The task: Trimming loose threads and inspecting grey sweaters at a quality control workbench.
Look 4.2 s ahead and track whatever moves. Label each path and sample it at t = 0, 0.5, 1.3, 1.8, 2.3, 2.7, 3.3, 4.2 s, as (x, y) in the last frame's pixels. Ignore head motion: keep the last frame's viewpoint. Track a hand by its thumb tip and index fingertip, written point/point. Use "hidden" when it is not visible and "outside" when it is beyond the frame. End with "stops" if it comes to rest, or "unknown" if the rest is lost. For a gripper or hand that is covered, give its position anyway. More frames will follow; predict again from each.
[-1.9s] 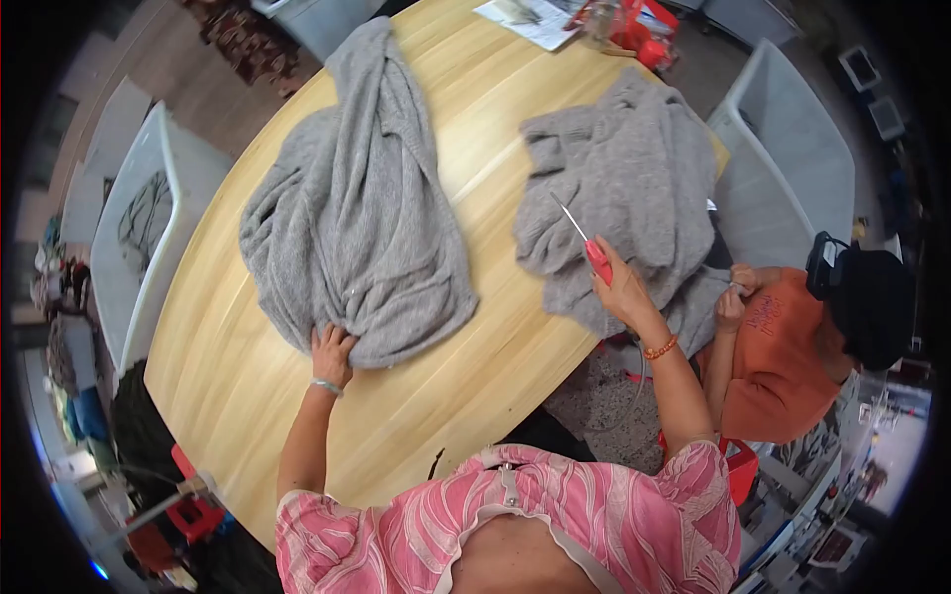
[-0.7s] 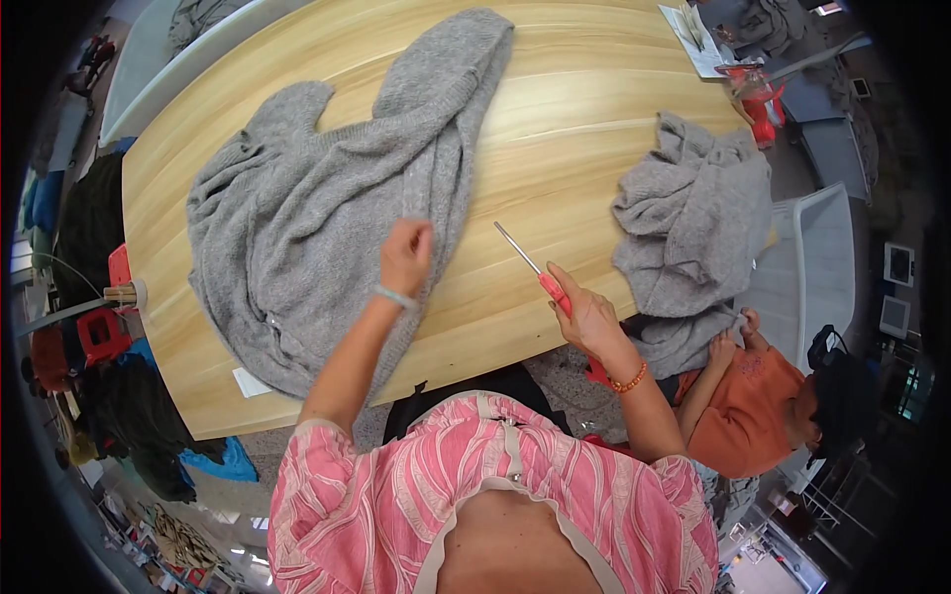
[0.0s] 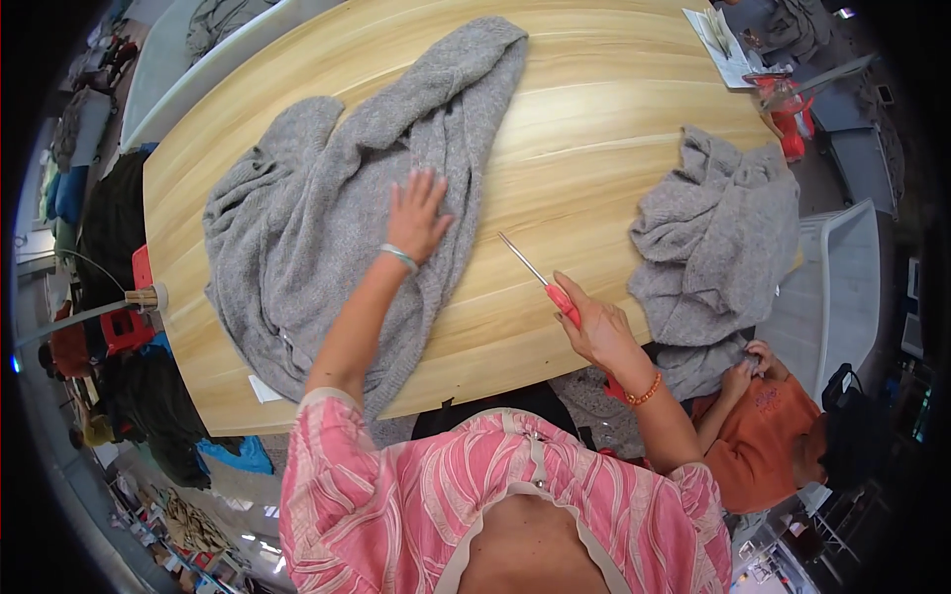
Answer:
red air blow gun: (562, 300) (484, 204) (515, 253) (518, 299) (513, 322) (519, 322) (507, 317) (497, 333)
left hand: (442, 210)/(436, 174) (475, 220)/(470, 188) (471, 232)/(463, 194) (466, 276)/(463, 241) (454, 288)/(443, 254) (360, 325)/(333, 307) (280, 375)/(275, 373) (407, 273)/(388, 244)
right hand: (562, 316)/(563, 272) (492, 229)/(499, 208) (518, 272)/(521, 249) (521, 324)/(529, 307) (517, 337)/(518, 314) (520, 341)/(514, 314) (509, 333)/(500, 306) (498, 355)/(505, 336)

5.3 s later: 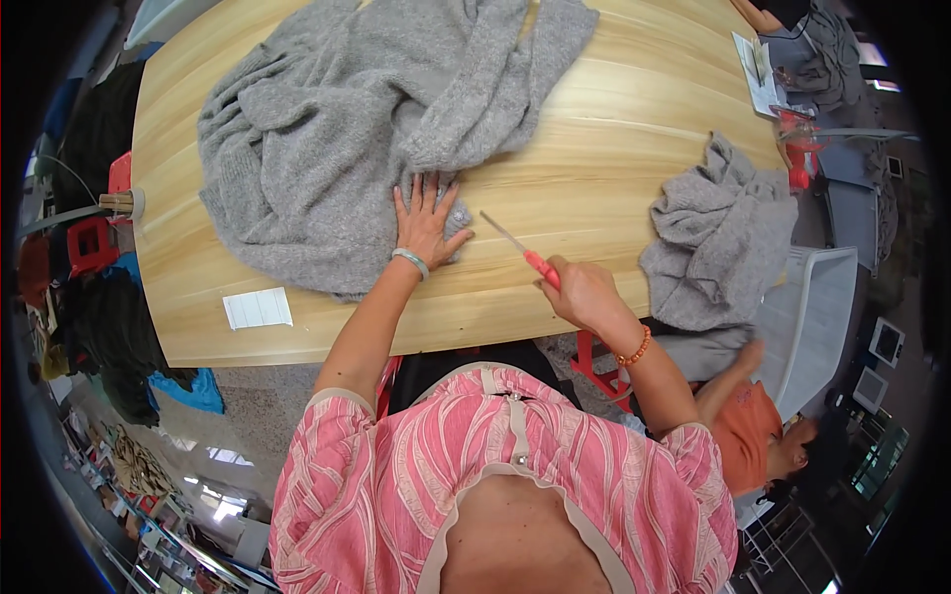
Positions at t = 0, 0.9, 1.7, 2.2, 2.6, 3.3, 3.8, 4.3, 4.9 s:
red air blow gun: (541, 267) (499, 291) (744, 238) (637, 201) (576, 239) (592, 274) (563, 331) (556, 264) (577, 286)
grey knit cardigan: (386, 134) (434, 108) (690, 249) (675, 175) stops
grey knit cardigan: hidden hidden (303, 156) (330, 160) (348, 160) (360, 165) stops
left hand: (463, 226)/(457, 186) (521, 217)/(538, 191) (447, 247)/(431, 217) (484, 253)/(488, 237) (437, 248)/(424, 228) (491, 271)/(494, 255) (504, 250)/(512, 213) (512, 257)/(519, 214) (379, 203)/(351, 186)
right hand: (534, 292)/(549, 282) (512, 307)/(520, 289) (731, 232)/(726, 244) (619, 211)/(625, 216) (568, 253)/(576, 221) (581, 288)/(588, 257) (565, 346)/(568, 321) (561, 282)/(567, 270) (567, 295)/(567, 264)

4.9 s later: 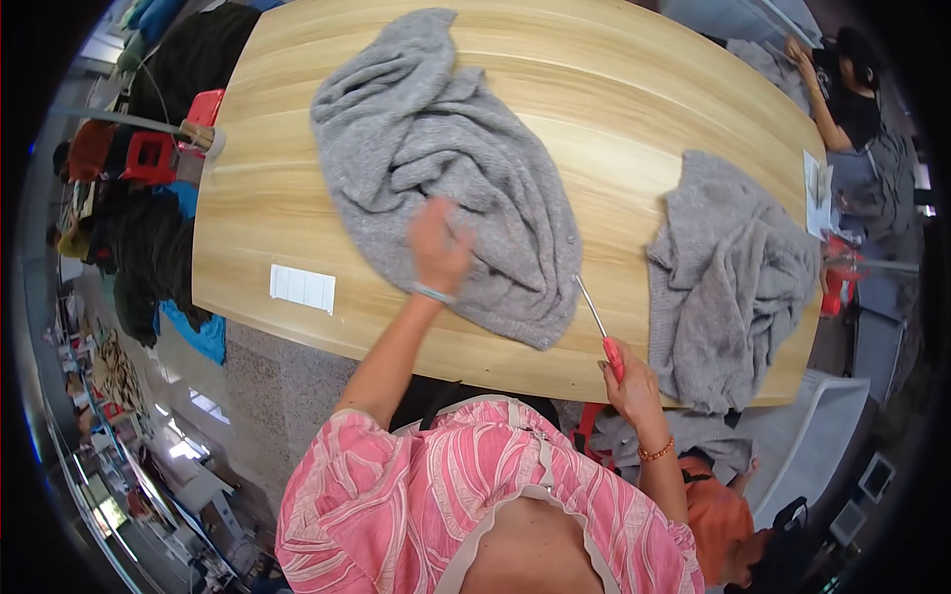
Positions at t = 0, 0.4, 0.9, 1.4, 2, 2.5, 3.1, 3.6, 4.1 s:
red air blow gun: (614, 356) (559, 210) (466, 134) (728, 134) (623, 333) (577, 358) (581, 293) (565, 345) (621, 317)
grey knit cardigan: (446, 186) (461, 180) (490, 212) (522, 209) (522, 224) (521, 220) (520, 198) (516, 206) (517, 210)
left hand: (461, 235)/(441, 211) (441, 209)/(437, 191) (471, 284)/(464, 257) (484, 286)/(486, 272) (510, 264)/(515, 250) (520, 286)/(520, 276) (525, 220)/(531, 216) (504, 224)/(513, 223) (528, 350)/(531, 293)
right hand: (603, 362)/(610, 335) (546, 222)/(561, 196) (467, 157)/(487, 126) (696, 138)/(703, 148) (609, 344)/(619, 321) (573, 372)/(580, 348) (573, 313)/(585, 298) (560, 363)/(571, 348) (607, 324)/(621, 304)

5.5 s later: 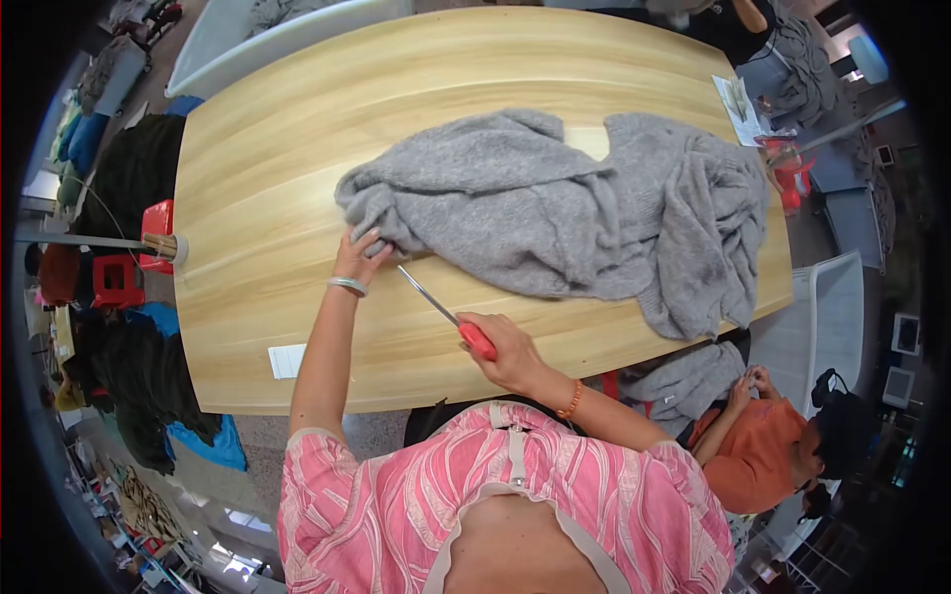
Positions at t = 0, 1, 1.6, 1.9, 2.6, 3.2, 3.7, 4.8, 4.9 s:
red air blow gun: (477, 339) (397, 363) stops
grey knit cardigan: (498, 205) (492, 204) (491, 208) (480, 236) (461, 272) (462, 270) (448, 266) (466, 265) (466, 265)
left hand: (367, 230)/(365, 215) (334, 222)/(335, 212) (375, 278)/(392, 243) (291, 233)/(294, 225) (356, 292)/(352, 282) (368, 252)/(363, 228) (305, 265)/(312, 247) (373, 324)/(375, 320) (373, 324)/(376, 321)
right hand: (468, 341)/(465, 312) (394, 274)/(405, 243) (382, 276)/(385, 261) (414, 316)/(420, 293) (558, 260)/(554, 246) (514, 165)/(523, 182) (528, 162)/(547, 160) (447, 287)/(445, 273) (432, 295)/(429, 280)

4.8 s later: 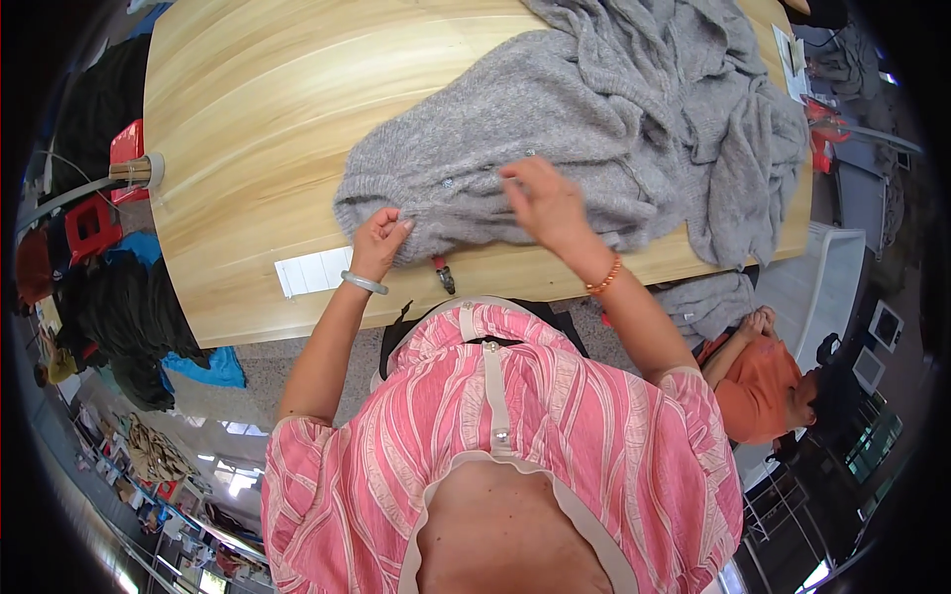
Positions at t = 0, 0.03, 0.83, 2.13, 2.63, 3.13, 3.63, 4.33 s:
grey knit cardigan: (513, 156) (514, 156) (513, 154) (515, 147) (546, 153) stops
left hand: (407, 221)/(409, 217) (408, 222)/(411, 218) (408, 234)/(407, 227) (416, 195)/(408, 204) (405, 214)/(397, 220) (404, 210)/(397, 215) (407, 225)/(406, 215) (405, 210)/(396, 219)
right hand: (511, 184)/(510, 167) (493, 192)/(489, 174) (428, 230)/(428, 224) (435, 247)/(428, 233) (427, 225)/(420, 208) stops

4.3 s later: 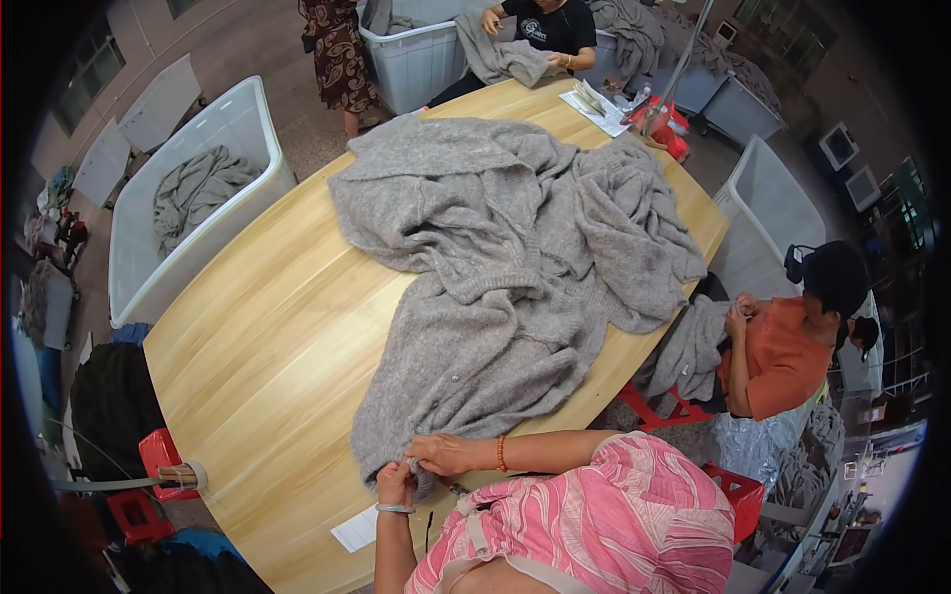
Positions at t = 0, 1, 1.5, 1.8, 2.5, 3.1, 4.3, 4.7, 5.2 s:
grey knit cardigan: (475, 364) (473, 363) (470, 362) (470, 369) (456, 372) stops
left hand: (405, 459)/(403, 469) (411, 464)/(406, 471) (421, 473)/(406, 461) (418, 476)/(414, 469) (421, 463)/(421, 458) stops
right hand: (423, 463)/(409, 455) (428, 466)/(420, 460) (428, 463)/(424, 457) (429, 470)/(431, 464) (436, 458)/(431, 455) (441, 455)/(431, 454) (434, 460)/(430, 458) (438, 458)/(434, 458) (440, 453)/(432, 453)

